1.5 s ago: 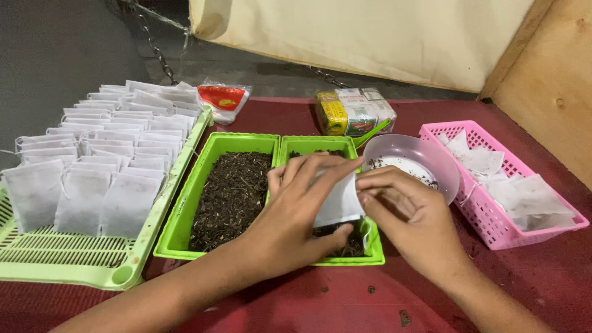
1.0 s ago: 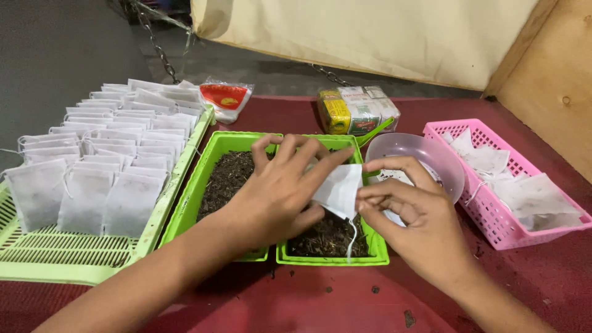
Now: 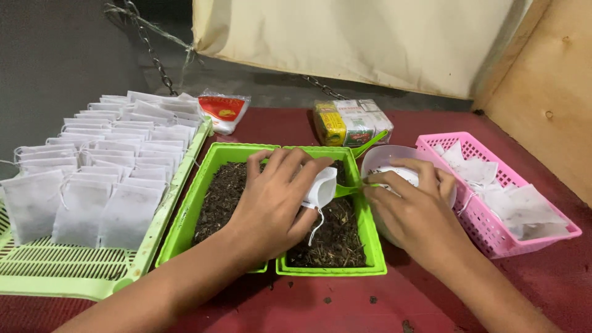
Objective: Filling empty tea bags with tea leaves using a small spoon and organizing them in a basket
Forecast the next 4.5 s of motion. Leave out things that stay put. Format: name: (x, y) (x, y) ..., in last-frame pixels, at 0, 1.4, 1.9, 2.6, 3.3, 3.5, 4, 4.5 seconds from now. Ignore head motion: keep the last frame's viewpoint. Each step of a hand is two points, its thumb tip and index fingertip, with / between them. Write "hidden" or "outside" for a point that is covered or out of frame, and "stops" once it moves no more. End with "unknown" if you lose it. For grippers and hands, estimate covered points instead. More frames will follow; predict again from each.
white drawstring tea bag: (317, 188) (300, 173) (303, 176) (306, 183) stops
green plastic spoon: (350, 191) (335, 216) (340, 211) (345, 206) (355, 177) (348, 182) (348, 204) (342, 222)
left hand: (316, 205)/(329, 163) (308, 191)/(301, 145) (309, 195)/(306, 152) (314, 201)/(307, 161) (315, 202)/(305, 167) stops
right hand: (370, 201)/(363, 195) (361, 214)/(365, 203) (356, 210)/(353, 206) (359, 214)/(357, 209) (374, 202)/(377, 204) (362, 208)/(358, 202) (360, 204)/(355, 198) (349, 219)/(358, 216)

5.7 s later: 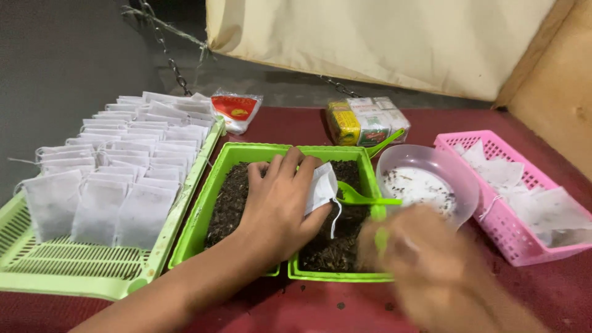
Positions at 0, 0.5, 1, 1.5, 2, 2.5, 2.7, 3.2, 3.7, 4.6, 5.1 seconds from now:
white drawstring tea bag: (320, 188) (318, 187) (316, 186) (316, 186) (318, 187) (319, 187) (320, 190) (321, 191) (324, 194) (373, 220) (372, 208)
left hand: (329, 207)/(318, 169) (326, 207)/(317, 168) (325, 205)/(316, 168) (325, 203)/(316, 169) (326, 204)/(315, 167) (327, 206)/(318, 169) (327, 208)/(321, 172) (326, 214)/(323, 166) (328, 215)/(326, 173) outside/(179, 294) unknown

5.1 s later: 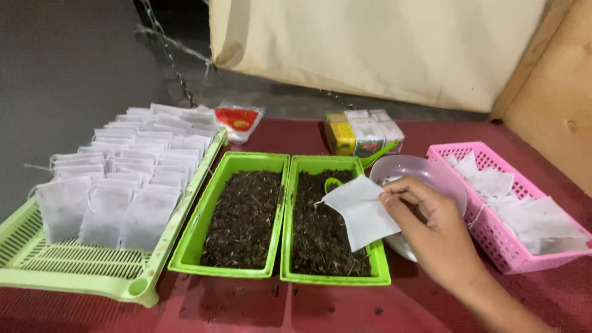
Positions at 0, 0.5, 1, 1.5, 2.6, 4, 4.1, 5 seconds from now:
white drawstring tea bag: (363, 211) (356, 226) (321, 191) (331, 218) (323, 221) (330, 231) (327, 229) (319, 216)
green plastic spoon: (333, 185) (345, 201) (355, 213) (359, 206) (338, 189) stops
right hand: (384, 199)/(379, 201) (384, 212)/(389, 196) (369, 230)/(372, 224) (382, 239)/(383, 211) (358, 237)/(340, 211) (355, 236)/(346, 236) (354, 233)/(347, 232) (355, 234)/(337, 227)

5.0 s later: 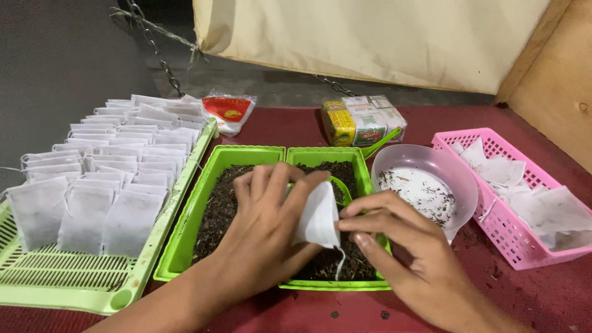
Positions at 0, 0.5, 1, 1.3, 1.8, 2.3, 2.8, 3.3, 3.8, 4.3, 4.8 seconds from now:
white drawstring tea bag: (317, 216) (326, 238) (326, 220) (322, 211) (312, 199) (307, 200) (307, 204) (305, 197) stops
green plastic spoon: (345, 194) (345, 194) (345, 194) (350, 201) (346, 201) (346, 202) (345, 203) (345, 202) (351, 203) (353, 194) (345, 213)
left hand: (326, 241)/(326, 176) (340, 264)/(339, 211) (335, 238)/(330, 202) (332, 228)/(331, 187) (320, 217)/(317, 163) (312, 219)/(317, 174) (315, 226)/(313, 168) (306, 222)/(302, 150) (306, 219)/(308, 158) (307, 220)/(310, 158) (312, 223)/(310, 159)
right hand: (358, 237)/(338, 228) (350, 249)/(339, 249) (368, 216)/(369, 215) (371, 208)/(370, 209) (369, 209)/(370, 208) (370, 211)/(368, 210) (368, 213)/(367, 213) (368, 214)/(368, 208) (373, 214)/(379, 211) (371, 210)/(366, 199) (371, 211)/(361, 205)

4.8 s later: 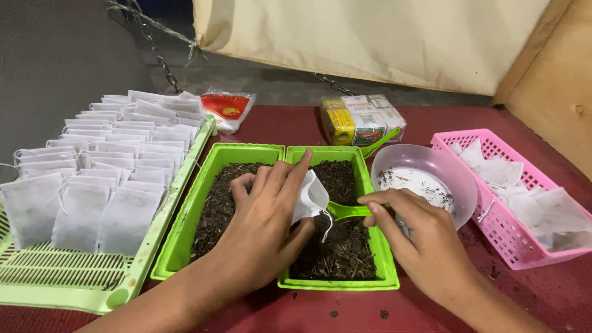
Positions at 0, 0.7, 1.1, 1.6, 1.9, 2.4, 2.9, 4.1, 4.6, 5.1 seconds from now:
white drawstring tea bag: (309, 196) (309, 200) (305, 200) (306, 203) (306, 202) (307, 204) (307, 205) (308, 204) (308, 206) (313, 213)
green plastic spoon: (348, 212) (368, 197) (363, 207) (361, 200) (361, 201) (358, 197) (347, 193) (353, 204) (366, 193) (360, 211)
left hand: (312, 222)/(311, 157) (312, 222)/(312, 158) (312, 221)/(305, 161) (312, 224)/(307, 166) (312, 223)/(307, 164) (313, 223)/(309, 169) (314, 225)/(312, 172) (314, 224)/(311, 171) (312, 226)/(311, 173) (317, 234)/(328, 176)
right hand: (372, 210)/(361, 204) (399, 189)/(396, 197) (384, 224)/(379, 210) (395, 214)/(392, 211) (388, 216)/(383, 203) (395, 216)/(388, 209) (394, 238)/(373, 218) (383, 232)/(381, 215) (406, 221)/(403, 202) (399, 243)/(396, 226)

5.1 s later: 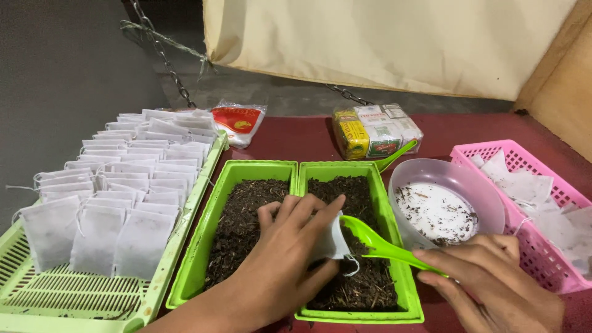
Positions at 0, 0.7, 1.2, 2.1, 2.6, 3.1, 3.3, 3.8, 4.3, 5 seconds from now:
white drawstring tea bag: (330, 240) (348, 265) (341, 259) (340, 246) (368, 249) (359, 264) (357, 260) (356, 252) (358, 244) (390, 244)
green plastic spoon: (384, 248) (385, 275) (393, 258) (349, 212) stops
left hand: (334, 262)/(345, 202) (362, 282)/(372, 211) (351, 282)/(368, 207) (334, 250)/(351, 243) (361, 278)/(346, 221) (367, 290)/(374, 266) (363, 285)/(371, 270) (365, 285)/(364, 266) (367, 288)/(369, 256) (401, 276)/(396, 249)
right hand: (423, 273)/(420, 255) (405, 298)/(413, 290) (437, 272)/(407, 285) (400, 291)/(394, 260) (402, 307)/(381, 264) (394, 288)/(411, 284) (392, 289)/(398, 275) (391, 281)/(396, 270) (399, 279)/(378, 256) (423, 278)/(409, 260)

